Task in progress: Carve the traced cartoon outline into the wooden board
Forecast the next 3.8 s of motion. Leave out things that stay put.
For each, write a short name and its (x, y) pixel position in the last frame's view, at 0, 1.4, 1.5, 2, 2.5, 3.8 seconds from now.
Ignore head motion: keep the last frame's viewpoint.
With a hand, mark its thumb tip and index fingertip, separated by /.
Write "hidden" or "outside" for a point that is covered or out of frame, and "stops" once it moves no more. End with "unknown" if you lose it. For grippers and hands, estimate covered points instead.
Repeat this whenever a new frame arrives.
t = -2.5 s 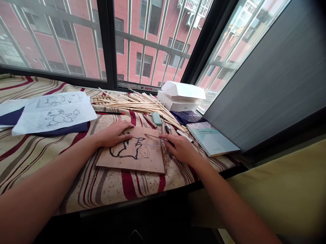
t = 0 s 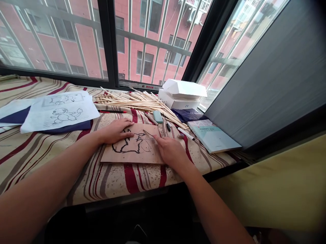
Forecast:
thin metal carving gouge: (153, 137) (156, 146) (156, 144) (154, 134) (154, 132) (147, 129)
right hand: (162, 145)/(155, 136) (165, 158)/(158, 146) (166, 155)/(158, 143) (161, 141)/(154, 134) (162, 137)/(154, 131) (159, 130)/(150, 126)

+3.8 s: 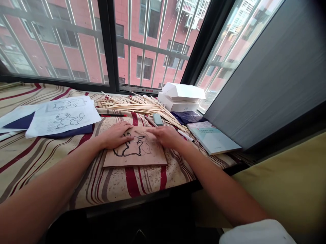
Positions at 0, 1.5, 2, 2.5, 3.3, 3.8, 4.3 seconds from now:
wooden board with cartoon outline: (135, 146) (138, 144) (133, 142) (128, 143) (132, 145) (131, 148) (131, 148)
thin metal carving gouge: (147, 131) hidden hidden hidden (164, 129) stops
flat steel carving knife: (151, 121) (152, 119) (143, 121) (149, 127) (159, 121) (158, 127) (147, 132)
left hand: (135, 136)/(133, 129) (130, 170)/(135, 139) (119, 154)/(128, 135) (110, 139)/(119, 127) (138, 136)/(139, 126) (136, 135)/(138, 126) (140, 137)/(141, 130)
right hand: (158, 132)/(149, 128) (154, 120)/(154, 119) (150, 122)/(149, 121) (152, 129)/(147, 126) (159, 105)/(160, 114) (158, 100)/(159, 113) (144, 106)/(148, 118)

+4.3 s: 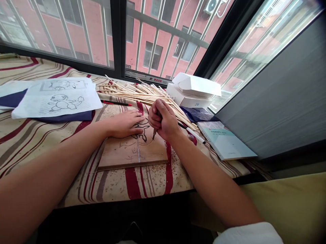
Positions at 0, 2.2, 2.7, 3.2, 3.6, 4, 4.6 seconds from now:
flat steel carving knife: (155, 127) (149, 131) (150, 131) (150, 132) (150, 133) (152, 128) (150, 130)
left hand: (145, 132)/(145, 124) (143, 127)/(141, 127) (142, 127)/(141, 128) (142, 126)/(141, 126) (145, 129)/(145, 125) (145, 125)/(144, 125) (140, 120)/(139, 121)
right hand: (156, 94)/(158, 111) (137, 104)/(144, 116) (135, 100)/(143, 115) (136, 101)/(144, 115) (138, 109)/(145, 122) (140, 103)/(147, 116) (137, 106)/(146, 118)

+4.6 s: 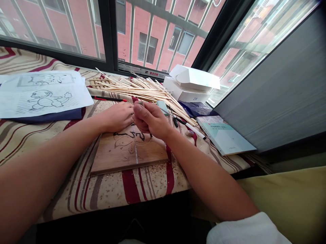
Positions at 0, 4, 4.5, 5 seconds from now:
flat steel carving knife: (148, 127) (146, 128) (149, 125) (153, 122)
left hand: (136, 117)/(136, 118) (141, 124)/(141, 120) (140, 125)/(139, 119) (143, 127)/(140, 119)

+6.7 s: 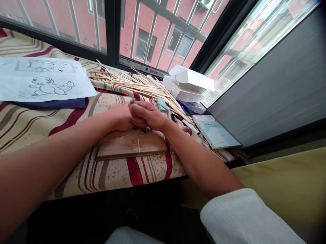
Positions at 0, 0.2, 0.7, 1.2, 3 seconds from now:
flat steel carving knife: (146, 123) (145, 114) (151, 115) (159, 114) (148, 120)
right hand: (130, 99)/(141, 112) (138, 89)/(145, 103) (145, 85)/(149, 102) (153, 83)/(157, 101) (134, 95)/(139, 109)

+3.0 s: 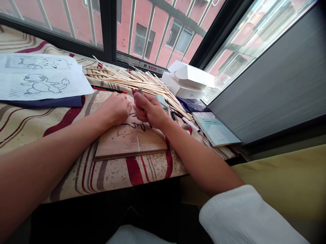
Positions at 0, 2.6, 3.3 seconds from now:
flat steel carving knife: (147, 117) (141, 111) (151, 117)
right hand: (131, 92)/(137, 106) (128, 88)/(137, 104) (137, 89)/(145, 104)

